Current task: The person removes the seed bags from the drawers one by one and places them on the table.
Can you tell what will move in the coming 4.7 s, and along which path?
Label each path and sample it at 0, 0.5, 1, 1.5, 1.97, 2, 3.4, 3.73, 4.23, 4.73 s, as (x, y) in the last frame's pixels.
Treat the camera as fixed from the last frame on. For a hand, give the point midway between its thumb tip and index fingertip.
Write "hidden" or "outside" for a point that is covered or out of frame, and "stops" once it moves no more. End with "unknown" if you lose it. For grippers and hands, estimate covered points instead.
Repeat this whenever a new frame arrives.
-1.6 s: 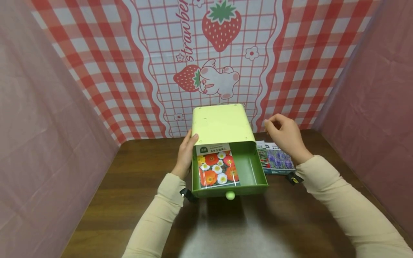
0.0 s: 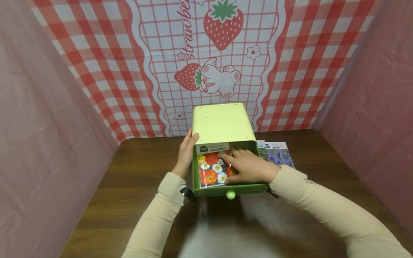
seed packet with orange and white poppies: (216, 166) (215, 165) (214, 165) (214, 166) (215, 166) (215, 166) (221, 161) (225, 160) (225, 170) (227, 175)
right hand: (224, 167) (224, 167) (224, 162) (228, 155) (235, 152) (235, 152) (240, 155) (243, 154) (244, 160) (249, 163)

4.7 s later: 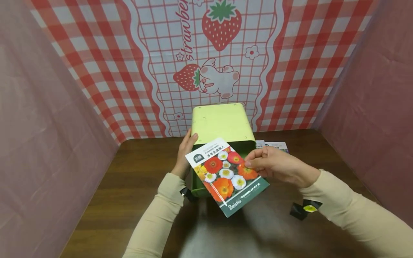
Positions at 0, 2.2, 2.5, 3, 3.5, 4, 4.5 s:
seed packet with orange and white poppies: (226, 176) hidden (311, 156) (306, 157) (303, 157) stops

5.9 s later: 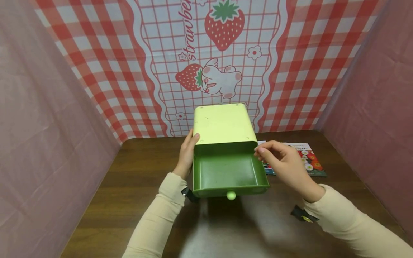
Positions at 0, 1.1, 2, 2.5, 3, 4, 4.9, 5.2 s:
green drawer with round knob: (230, 171) (230, 171) (230, 171) (229, 171) (230, 167) (227, 154) (226, 147) (226, 147)
right hand: (260, 151) (233, 203) (234, 203) (232, 200) (232, 194) (229, 167) (226, 152) (227, 153)

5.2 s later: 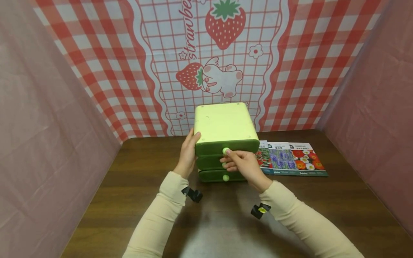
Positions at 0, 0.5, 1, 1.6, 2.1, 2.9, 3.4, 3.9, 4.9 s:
green drawer with round knob: (225, 162) (225, 162) (225, 162) (226, 163) (226, 163) (228, 169) (229, 175) (231, 179) (231, 182)
right hand: (228, 152) (231, 160) (228, 167) (226, 165) (226, 166) (229, 177) (230, 186) (232, 194) (232, 204)

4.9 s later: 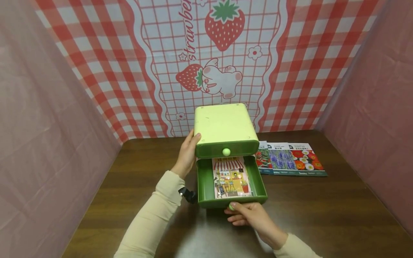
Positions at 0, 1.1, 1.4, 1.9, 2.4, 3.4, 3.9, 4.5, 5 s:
pink seed packet with cartoon shop: (232, 177) (232, 177) (232, 177) (232, 177) (232, 177) (231, 180) (227, 180) (224, 180) (219, 180)
right hand: (233, 204) (233, 218) (235, 223) (241, 193) (236, 173) (231, 178) stops

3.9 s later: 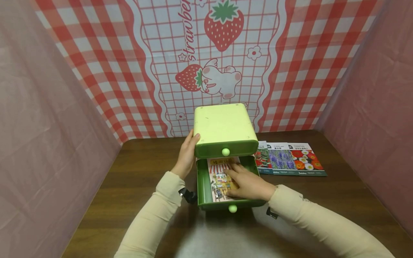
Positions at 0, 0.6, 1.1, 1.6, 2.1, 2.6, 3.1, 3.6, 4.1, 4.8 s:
pink seed packet with cartoon shop: (226, 179) (222, 179) (218, 180) (216, 180) (216, 180) (216, 180) (217, 180) (220, 178) (231, 181) (267, 191)
right hand: (229, 180) (229, 178) (228, 180) (227, 177) (231, 170) (236, 168) (233, 180) (235, 171) (245, 174) (281, 181)

